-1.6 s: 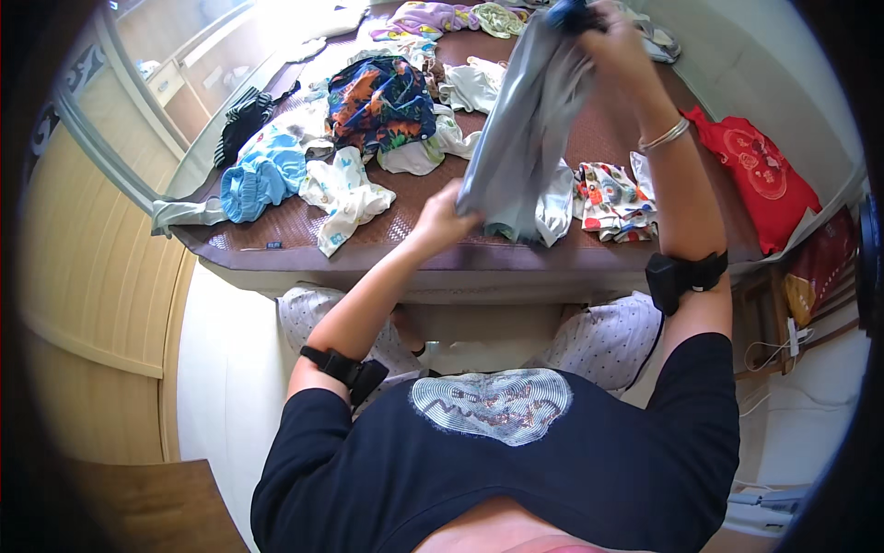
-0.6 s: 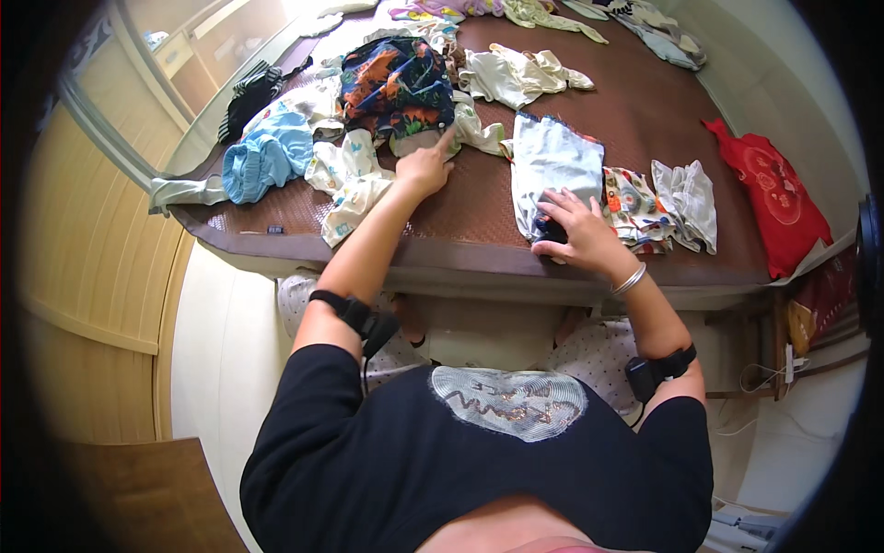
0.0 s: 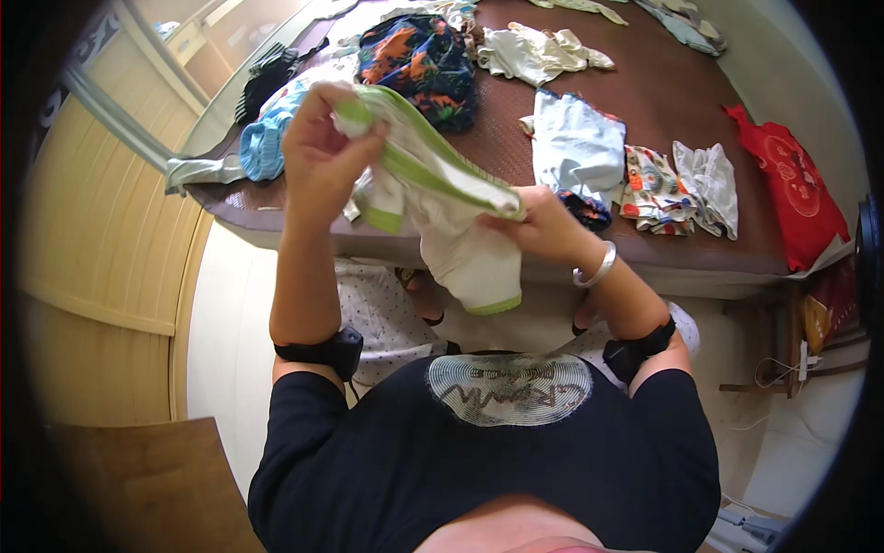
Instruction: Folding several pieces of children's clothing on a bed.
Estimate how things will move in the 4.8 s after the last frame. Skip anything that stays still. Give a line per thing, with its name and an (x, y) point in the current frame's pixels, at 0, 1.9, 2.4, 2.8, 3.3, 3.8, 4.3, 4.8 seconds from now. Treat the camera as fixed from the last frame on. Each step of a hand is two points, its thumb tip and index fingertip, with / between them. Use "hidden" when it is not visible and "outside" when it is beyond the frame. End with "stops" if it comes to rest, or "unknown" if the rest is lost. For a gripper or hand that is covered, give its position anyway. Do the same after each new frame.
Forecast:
white shirt with green trim: (445, 200) (572, 291) (725, 188) (721, 164) (710, 167) (738, 154) (699, 165) (700, 167)
white shorts with small colorful print: (359, 196) (359, 196) (359, 196) (359, 196) (359, 196) (359, 196) (377, 129) (500, 242)
left hand: (387, 133)/(363, 108) (556, 287)/(567, 257) (519, 190)/(522, 185) (507, 198)/(510, 196) (506, 197)/(510, 195) (511, 194)/(513, 192) (395, 177)/(384, 157) (447, 242)/(449, 162)
right hand: (493, 217)/(489, 189) (582, 270)/(588, 237) (743, 167)/(733, 157) (733, 198)/(723, 181) (695, 185)/(725, 170) (734, 171)/(740, 154) (692, 175)/(703, 151) (514, 231)/(499, 205)

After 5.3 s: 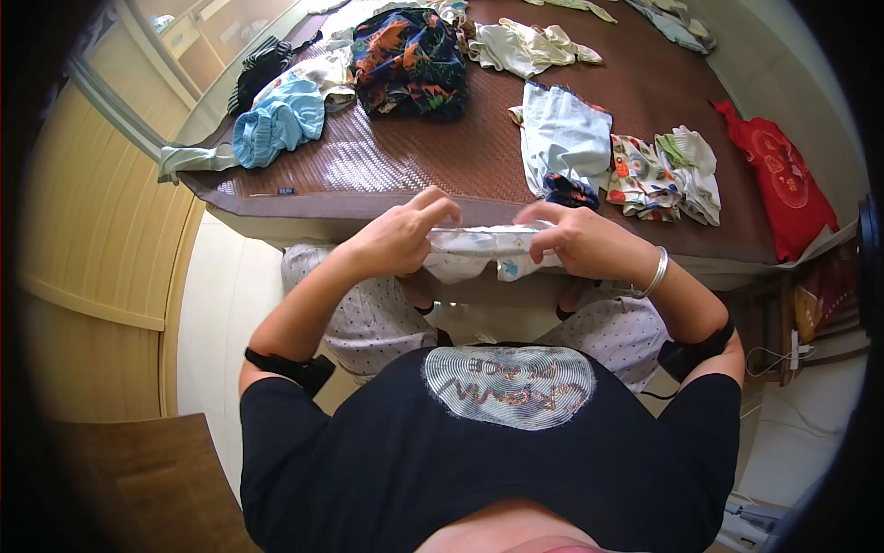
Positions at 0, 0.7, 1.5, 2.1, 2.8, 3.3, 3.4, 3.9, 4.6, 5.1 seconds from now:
white shorts with small colorful print: (483, 250) (496, 238) (587, 114) (578, 153) stops
dark floral and pale blue jacket: (409, 62) (409, 62) (409, 61) (463, 166) (418, 263) (372, 264) (401, 270) (408, 227) (466, 211) (473, 229)
left hand: (427, 231)/(446, 223) (474, 213)/(449, 220) (434, 113)/(425, 83) (475, 283)/(497, 279) (396, 284)/(386, 278) (327, 198)/(333, 172) (334, 165)/(328, 136) (350, 206)/(383, 173) (368, 188)/(374, 159) (405, 210)/(409, 184)
right hand: (554, 250)/(544, 253) (515, 224)/(515, 220) (574, 161)/(563, 138) (480, 194)/(471, 151) (431, 248)/(400, 245) (452, 301)/(482, 273) (455, 247)/(475, 253) (438, 222)/(439, 158) (579, 174)/(552, 150) (569, 213)/(549, 191)

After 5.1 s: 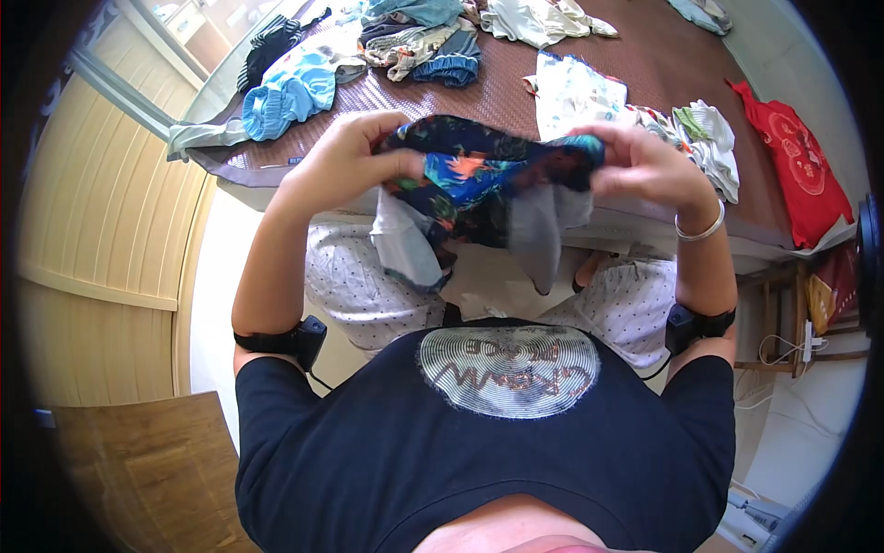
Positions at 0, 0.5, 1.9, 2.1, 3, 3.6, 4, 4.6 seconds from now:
dark floral and pale blue jacket: (486, 187) (500, 182) (517, 224) (601, 187) (662, 156) (667, 139) stops
slate blue and cream pants: (450, 59) (450, 59) (450, 59) (450, 59) (459, 59) (467, 99) (475, 126) (403, 120)
left hand: (416, 169)/(420, 143) (434, 139)/(446, 144) (517, 206)/(530, 176) (509, 167)/(538, 144) (445, 84)/(442, 53) (454, 89)/(439, 52) (398, 56)/(398, 58) (380, 41)/outside
right hand: (586, 173)/(565, 151) (550, 140)/(564, 156) (529, 240)/(516, 204) (621, 200)/(612, 155) (631, 147)/(638, 127) (496, 101)/(505, 65) (542, 85)/(543, 53) (575, 189)/(578, 109)

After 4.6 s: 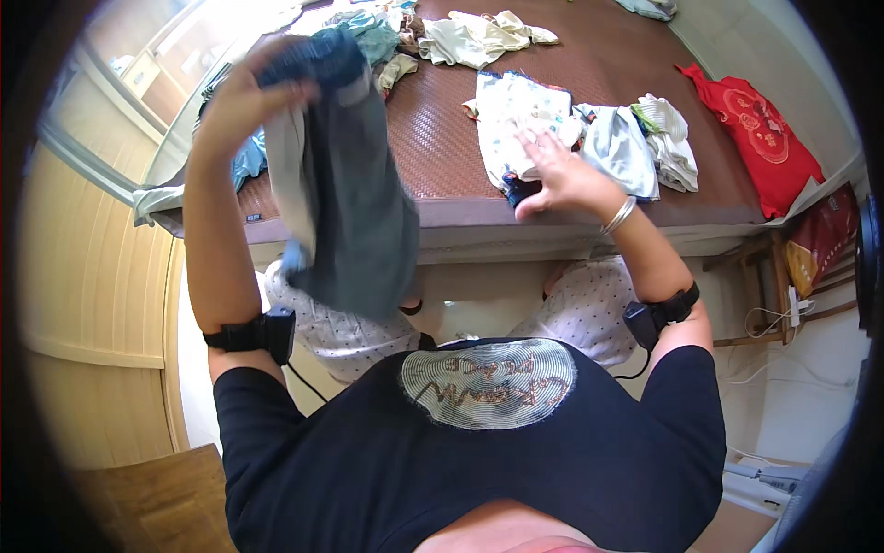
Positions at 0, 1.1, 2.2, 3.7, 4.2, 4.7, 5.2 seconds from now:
pale blue pants with floral waistband: (506, 111) (538, 18) (458, 104) stops
white shorts with small colorful print: (536, 131) (572, 14) (523, 119) (523, 119) (523, 119) hidden hidden
slate blue and cream pants: (343, 173) (459, 126) (444, 134) stops
cream patterned pants: (395, 69) (395, 69) (357, 96) (442, 204) (501, 24) (505, 98) (501, 94)
left hand: (306, 103)/(314, 52) (468, 212)/(487, 189) (371, 134)/(364, 123) (362, 207)/(374, 160) (359, 208)/(371, 199) (356, 126)/(339, 99) (363, 125)/(364, 122)
right hand: (523, 212)/(517, 131) outside (519, 189)/(501, 168) (456, 113)/(448, 114) (542, 46)/(522, 27) (522, 119)/(521, 104) (500, 137)/(493, 112)

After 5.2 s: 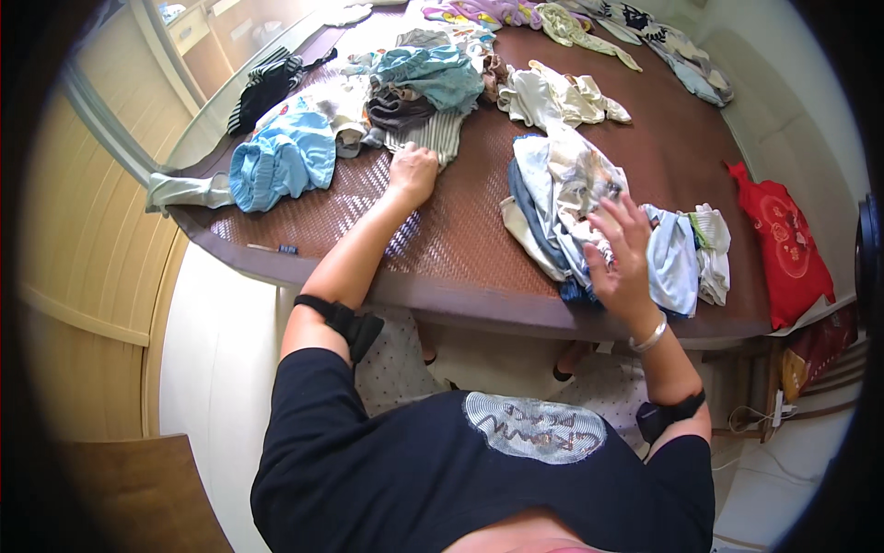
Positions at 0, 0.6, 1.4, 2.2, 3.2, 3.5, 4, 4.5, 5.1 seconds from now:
white pants with dark stripes: (428, 137) (396, 218) (397, 231) (396, 303) (396, 303) (396, 303) (396, 303) (396, 303) (399, 313)
dark gray pants: (398, 109) (387, 114) (409, 151) (406, 207) (373, 192) stops
teal shorts: (431, 76) (431, 76) (431, 76) (431, 76) (450, 74) (416, 231) (419, 258) (461, 367) (446, 344)
left hand: (426, 169)/(427, 166) (368, 284)/(334, 251) (383, 266)/(380, 250) (392, 235)/(364, 232) (370, 259)/(389, 255) (384, 277)/(368, 238) (377, 258)/(365, 227) (384, 326)/(368, 322) (439, 324)/(430, 250)
right hand: (586, 246)/(588, 219) (398, 144)/(393, 117) (421, 171)/(420, 128) (411, 259)/(415, 245) (467, 105)/(464, 93) (457, 295)/(450, 236) (439, 268)/(431, 234) (587, 304)/(589, 276) (475, 313)/(452, 261)

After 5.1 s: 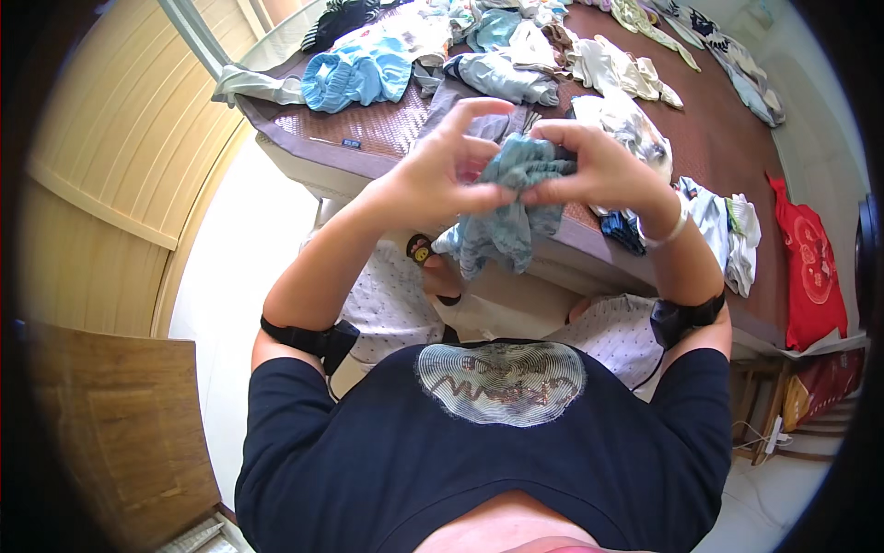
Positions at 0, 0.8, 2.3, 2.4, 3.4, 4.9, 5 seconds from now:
white pants with dark stripes: (459, 194) (467, 196) (670, 209) stops
dark gray pants: (449, 111) (455, 124) (629, 131) (630, 103) stops
teal shorts: (508, 200) (506, 130) (656, 153) (658, 153) (658, 153) hidden hidden
pale blue garment with navy trim: (503, 77) (503, 77) (523, 121) (520, 123) (541, 201) (638, 151) (640, 149)
left hand: (500, 195)/(502, 132) (457, 170)/(461, 164) (515, 165)/(514, 139) (508, 164)/(510, 144) (441, 125)/(513, 141) (516, 179)/(530, 133) (521, 183)/(542, 125)
right hand: (534, 189)/(521, 141) (476, 208)/(471, 137) (624, 170)/(622, 155) (616, 179)/(615, 163) (579, 189)/(557, 162) (642, 161)/(640, 160) (647, 150)/(647, 123)

